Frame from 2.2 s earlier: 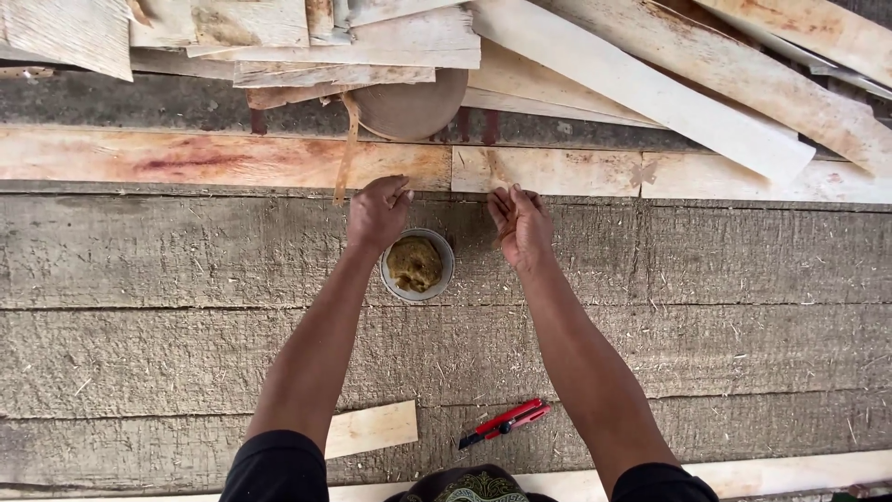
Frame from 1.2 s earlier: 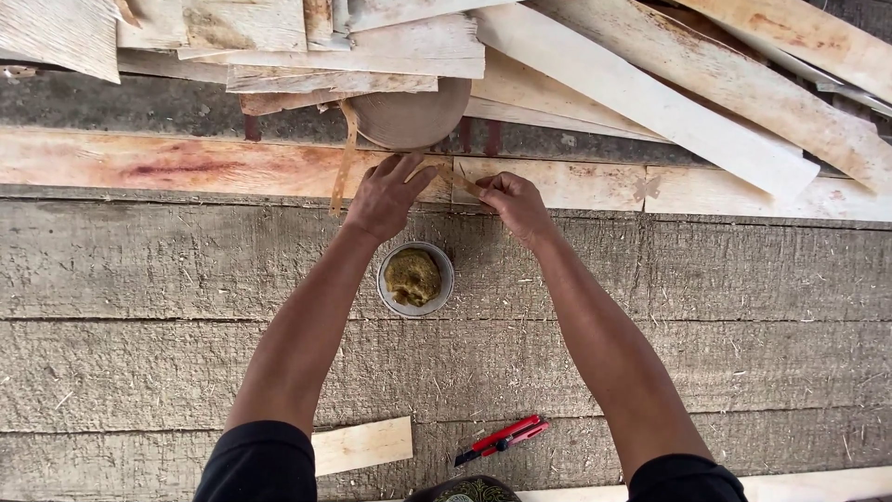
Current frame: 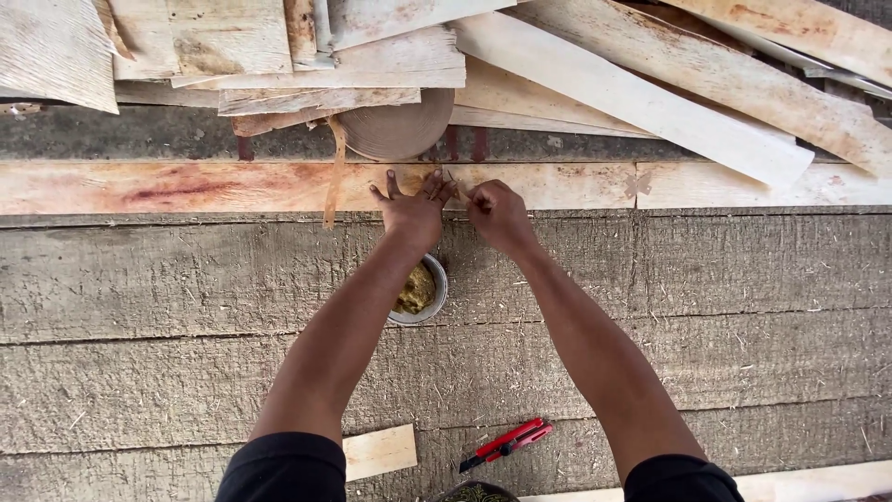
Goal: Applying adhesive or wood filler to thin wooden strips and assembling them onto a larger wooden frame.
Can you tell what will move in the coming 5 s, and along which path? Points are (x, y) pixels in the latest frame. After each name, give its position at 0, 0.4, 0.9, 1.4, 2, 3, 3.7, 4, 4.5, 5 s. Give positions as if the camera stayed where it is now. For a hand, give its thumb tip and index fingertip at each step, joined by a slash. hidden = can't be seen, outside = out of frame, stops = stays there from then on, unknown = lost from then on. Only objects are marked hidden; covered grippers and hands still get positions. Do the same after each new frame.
short brown paper tape strip: (459, 191) (449, 225) (476, 152) (458, 205) (430, 286) (441, 278) (425, 284) (450, 261) (449, 180) (433, 178)
left hand: (421, 220)/(446, 188) (432, 221)/(448, 184) (412, 216)/(423, 171) (374, 217)/(367, 189) (443, 337)/(426, 282) (437, 318)/(405, 269) (441, 326)/(421, 275) (448, 317)/(412, 266) (449, 236)/(427, 177) (446, 228)/(415, 174)
right hand: (475, 207)/(475, 210) (451, 241)/(449, 246) (442, 188)/(476, 173) (470, 233)/(468, 232) (442, 295)/(454, 275) (459, 289)/(461, 272) (432, 287)/(430, 270) (474, 271)/(470, 260) (471, 180)/(471, 180) (456, 185)/(452, 185)

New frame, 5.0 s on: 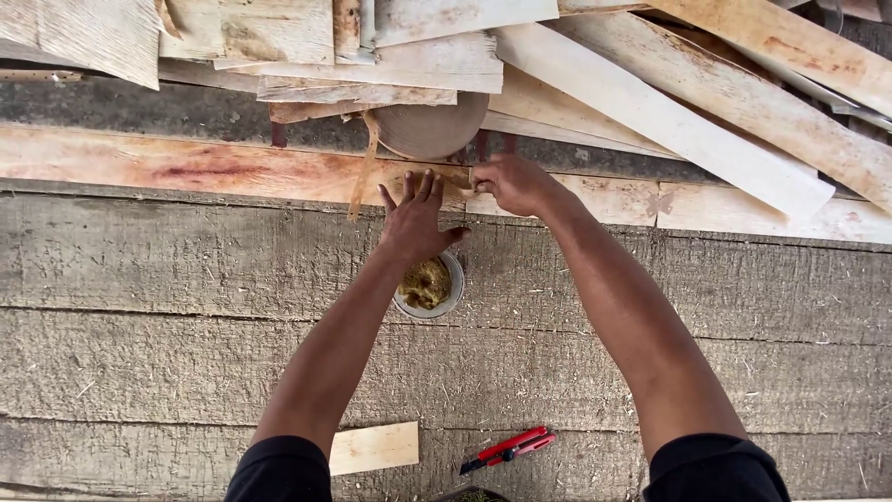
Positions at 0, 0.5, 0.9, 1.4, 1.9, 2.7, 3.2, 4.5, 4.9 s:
short brown paper tape strip: (460, 181) (472, 174) (476, 183) (475, 187) (483, 198) (499, 166) (514, 158) outside outside
left hand: (470, 231)/(444, 176) (487, 243)/(469, 184) (488, 246)/(472, 191) (477, 230)/(463, 190) (495, 241)/(477, 183) (467, 235)/(463, 183) (449, 224)/(449, 188) (425, 498)/(424, 491) outside/(430, 500)
right hand: (481, 190)/(477, 189) (491, 184)/(489, 184) (479, 184)/(489, 177) (485, 190)/(494, 184) (487, 192)/(492, 189) (490, 186)/(507, 171) (503, 173)/(520, 163) outside/(457, 501) outside

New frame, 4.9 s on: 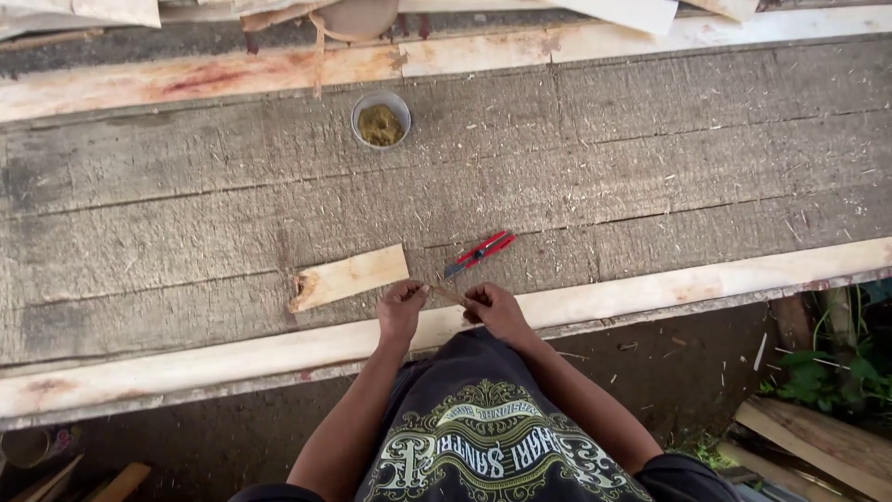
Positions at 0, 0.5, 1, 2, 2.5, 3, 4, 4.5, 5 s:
short brown paper tape strip: (446, 294) (445, 288) (442, 257) (358, 243) (319, 234) (266, 231) (292, 72) (317, 11) (371, 98)
short veneer piece with ragged end: (350, 276) (350, 276) (350, 276) (312, 280) (237, 239) (231, 218) (258, 33) outside outside
red utility knife: (481, 251) (481, 251) (481, 251) (365, 264) (331, 259) (349, 273) stops
left hand: (425, 288)/(424, 288) (409, 305)/(405, 294) (399, 308)/(376, 277) (298, 310)/(294, 268) (252, 287)/(219, 254) (247, 258)/(229, 243) (271, 127)/(261, 115) (273, 121)/(275, 117) (289, 201)/(295, 197)
right hand: (464, 302)/(466, 298) (474, 284)/(475, 287) (470, 257)/(471, 261) (372, 262)/(372, 261) (335, 256)/(335, 257) (283, 249)/(286, 250) (307, 88)/(308, 89) outside/(329, 2) (393, 119)/(398, 115)

